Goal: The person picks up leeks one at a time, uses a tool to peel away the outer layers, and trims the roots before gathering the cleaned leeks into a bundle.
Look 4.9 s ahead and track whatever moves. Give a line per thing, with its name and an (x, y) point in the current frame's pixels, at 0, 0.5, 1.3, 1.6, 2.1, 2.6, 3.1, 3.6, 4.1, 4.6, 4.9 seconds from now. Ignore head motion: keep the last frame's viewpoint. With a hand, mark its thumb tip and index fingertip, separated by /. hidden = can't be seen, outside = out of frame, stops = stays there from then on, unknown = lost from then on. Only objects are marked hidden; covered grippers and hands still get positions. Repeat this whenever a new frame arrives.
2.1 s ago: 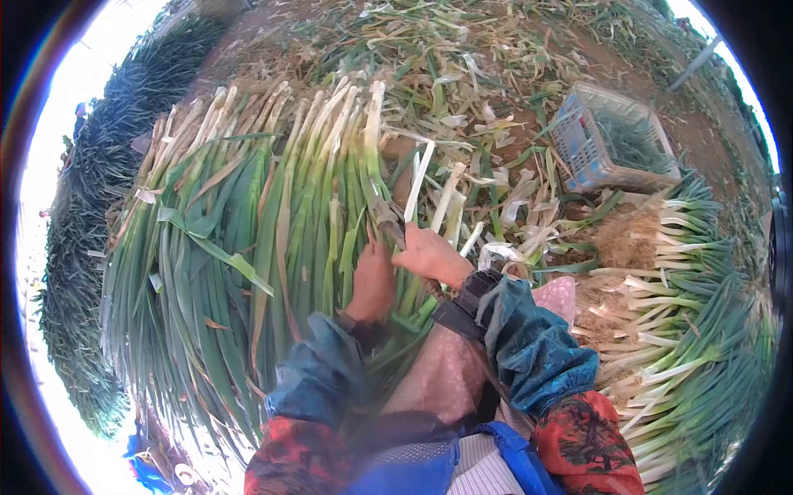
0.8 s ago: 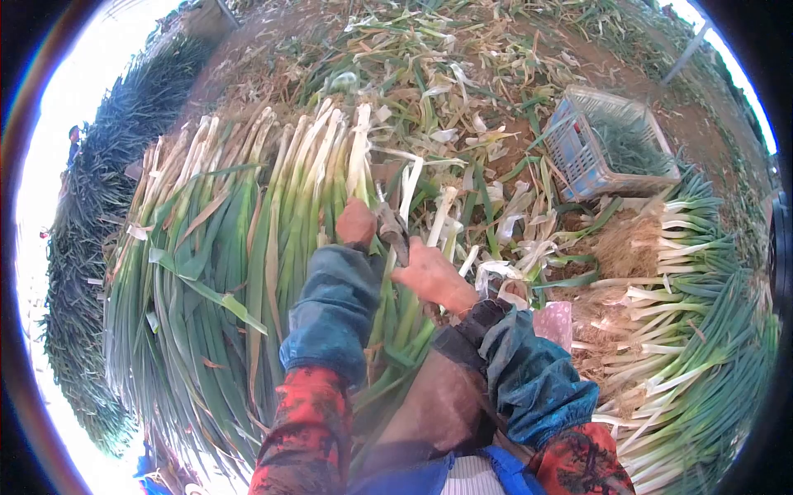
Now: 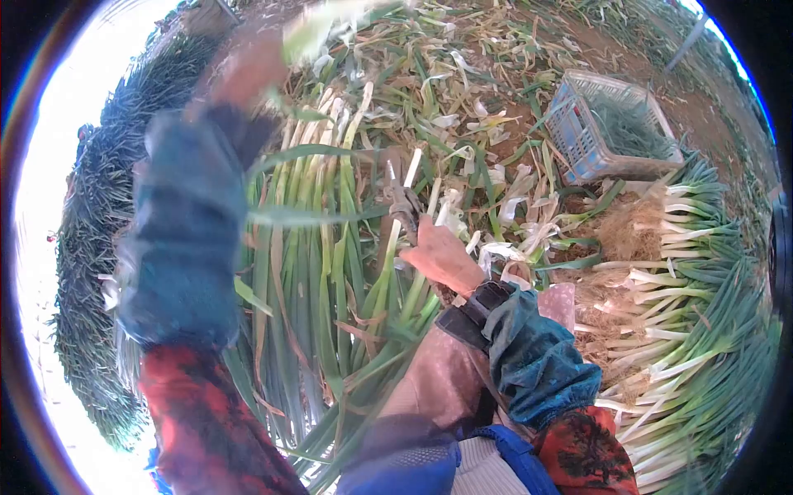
metal air-nozzle peeling tool: (404, 208) (366, 252) (373, 245) (372, 230) (379, 230) (384, 223) (365, 224) (375, 216) (387, 206) (403, 203) (366, 233)
thick leek: (295, 47) (334, 266) (335, 248) (334, 280) (349, 305) (364, 298) (375, 275) (396, 249) stops
slender curved leek: hidden hidden hidden hidden hidden (330, 190) (330, 190) (338, 168) (358, 143) outside (316, 205)
left hand: (278, 74)/(275, 63) (342, 290)/(338, 279) (344, 268)/(343, 254) (346, 308)/(349, 291) (359, 328)/(363, 310) (373, 323)/(380, 301) (370, 297)/(373, 276) (352, 196)/(345, 188) (362, 182)/(357, 176) (299, 18)/(289, 10) (308, 223)/(303, 214)
right hand: (406, 260)/(418, 250) (382, 288)/(397, 266) (386, 289)/(400, 267) (381, 261)/(398, 243) (389, 263)/(406, 247) (384, 265)/(401, 245) (372, 258)/(389, 239) (381, 250)/(398, 236) (390, 248)/(408, 229) (408, 249)/(421, 225) (385, 288)/(390, 263)

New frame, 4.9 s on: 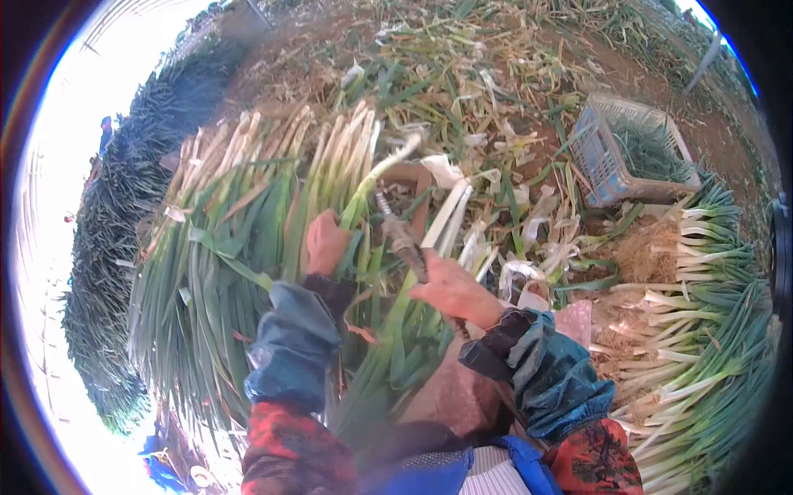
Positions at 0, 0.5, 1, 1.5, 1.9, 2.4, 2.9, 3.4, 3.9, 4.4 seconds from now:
metal air-nozzle peeling tool: (401, 240) (380, 266) (387, 252) (389, 248) (393, 251) (380, 257) (387, 247) (383, 256) (391, 276) (389, 281)
slender curved leek: (353, 210) (346, 229) (344, 266) (342, 305) (343, 322) (380, 288) (393, 246) stops
leek: hidden hidden hidden hidden hidden (354, 204) (354, 204) (355, 229) (355, 230) (356, 253)
left hand: (341, 228)/(336, 219) (348, 251)/(339, 240) (346, 294)/(336, 277) (349, 347)/(342, 330) (350, 363)/(347, 347) (369, 328)/(366, 319) (342, 221)/(328, 215) (347, 253)/(341, 252) (353, 248)/(343, 244) (354, 274)/(345, 270)
right hand: (416, 293)/(422, 270) (391, 308)/(405, 284) (392, 291)/(407, 270) (396, 286)/(409, 269) (398, 290)/(415, 268) (392, 294)/(407, 276) (394, 285)/(409, 268) (396, 299)/(411, 277) (403, 316)/(418, 296) (405, 317)/(417, 297)

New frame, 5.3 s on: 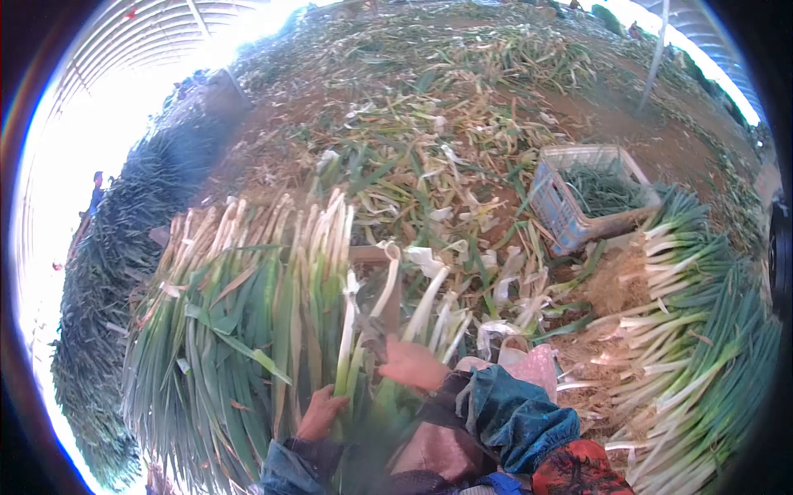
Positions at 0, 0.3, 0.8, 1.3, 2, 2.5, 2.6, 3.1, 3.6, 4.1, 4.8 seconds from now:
metal air-nozzle peeling tool: (374, 338) (376, 339) (373, 341) (379, 332) (356, 344) (337, 353) (327, 368) (356, 348) (339, 360) (339, 368) (355, 345)
leek: (341, 381) (354, 390) (355, 401) (364, 387) (331, 336) stops
leek: hidden hidden hidden hidden (293, 315) (289, 351) (294, 358) (292, 325) (300, 329) (306, 335) (319, 402)
left hand: (347, 401)/(349, 398) (353, 411)/(356, 404) (351, 423)/(354, 414) (355, 416)/(360, 404) (300, 332)/(281, 321) (299, 375)/(281, 361) (310, 384)/(289, 370) (303, 343)/(300, 340) (307, 342)/(294, 337) (307, 356)/(297, 346) (330, 434)/(315, 419)
right hand: (385, 367)/(397, 351) (389, 370)/(398, 354) (385, 369)/(397, 355) (390, 362)/(400, 347) (371, 374)/(381, 355) (358, 390)/(364, 365) (353, 400)/(358, 376) (369, 380)/(379, 360) (360, 394)/(368, 372) (362, 400)/(368, 378) (367, 376)/(378, 357)

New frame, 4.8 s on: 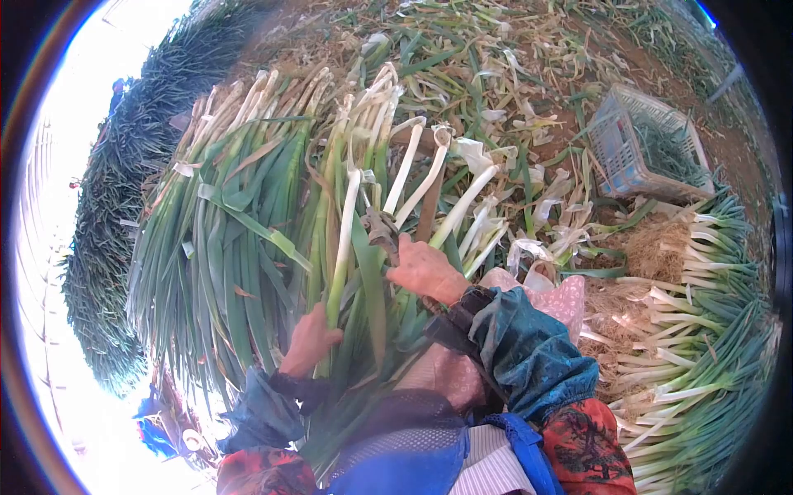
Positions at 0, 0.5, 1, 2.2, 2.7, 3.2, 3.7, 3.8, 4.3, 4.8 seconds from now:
metal air-nozzle peeling tool: (384, 233) (391, 243) (373, 247) (394, 232) (404, 230) (494, 195) (632, 363) stops
leek: (335, 297) (351, 252) (353, 212) (353, 212) (353, 212) hidden hidden hidden hidden hidden
leek: (331, 179) (331, 179) (320, 198) (341, 280) (364, 289) (391, 259) (373, 264) (359, 261) (361, 222) (397, 217)
left hand: (339, 333)/(324, 314) (365, 274)/(356, 258) (329, 217)/(314, 209) (347, 308)/(354, 295) (361, 317)/(366, 297) (385, 278)/(372, 258) (367, 272)/(370, 262) (357, 265)/(361, 256) (362, 232)/(362, 221) (391, 231)/(395, 226)
right hand: (392, 270)/(409, 250) (395, 285)/(409, 261) (385, 285)/(398, 264) (400, 270)/(417, 252) (415, 268)/(431, 251) (516, 256)/(509, 252) (649, 362)/(656, 358) (658, 351)/(666, 347) (387, 237)/(409, 237) (521, 96)/(518, 101)

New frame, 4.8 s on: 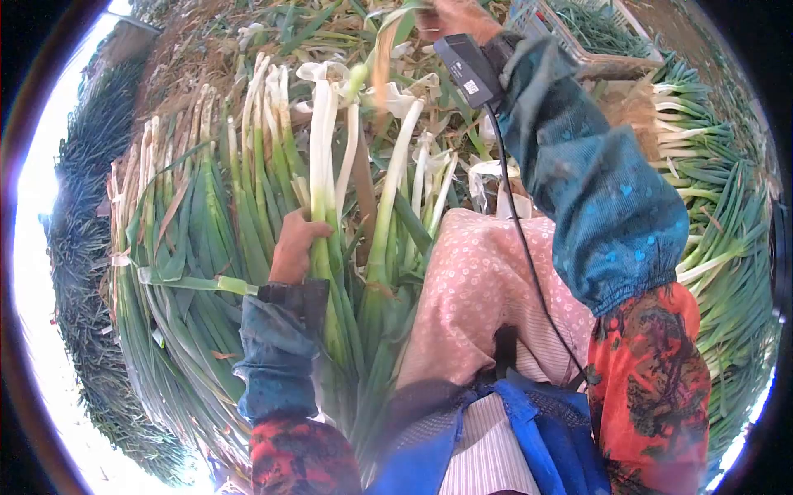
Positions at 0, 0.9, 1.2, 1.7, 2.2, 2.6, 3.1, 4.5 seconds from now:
leek: (318, 217) (323, 203) (328, 197) (332, 192) (331, 195) hidden hidden hidden
bundle of peeled leeks: hidden hidden hidden hidden hidden (375, 213) (194, 216) (448, 318)
left hand: (326, 226)/(330, 218) (340, 209)/(337, 205) (346, 205)/(344, 201) (350, 202)/(351, 198) (350, 204)/(350, 198) (352, 206)/(352, 191) (159, 300)/(155, 233) (395, 347)/(399, 286)
right hand: (413, 16)/(412, 23) (465, 90)/(465, 86) (439, 200)/(440, 196) (434, 199)/(431, 200) (430, 190)/(425, 192) (421, 170)/(408, 173) (231, 215)/(206, 152) (549, 110)/(552, 127)

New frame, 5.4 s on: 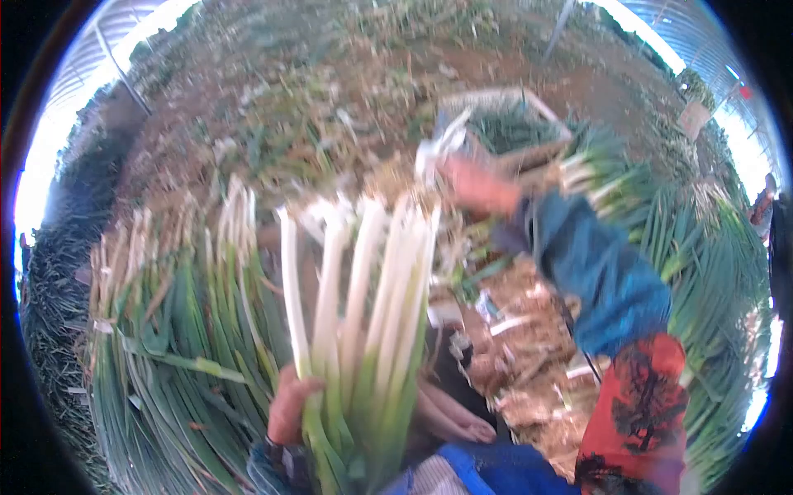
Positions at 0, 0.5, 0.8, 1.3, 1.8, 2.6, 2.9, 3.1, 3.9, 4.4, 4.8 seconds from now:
bundle of peeled leeks: (356, 365) (352, 373) (351, 372) (345, 362) (354, 379) (369, 363) (370, 365) (373, 366) (355, 369) (355, 358) (361, 356)
left hand: (318, 383)/(324, 360) (321, 387)/(326, 363) (318, 385)/(316, 362) (314, 383)/(322, 360) (329, 396)/(332, 360) (348, 395)/(341, 349) (348, 396)/(339, 347) (354, 402)/(341, 345) (325, 397)/(323, 351) (327, 382)/(328, 345) (332, 381)/(330, 341)
right hand: (440, 192)/(436, 176) (441, 236)/(433, 226) (437, 233)/(436, 227) (418, 215)/(421, 204) (343, 221)/(356, 206) (380, 204)/(383, 200) (417, 115)/(416, 104) (386, 227)/(389, 205) (438, 296)/(447, 264) (396, 266)/(398, 253) (459, 157)/(461, 148)

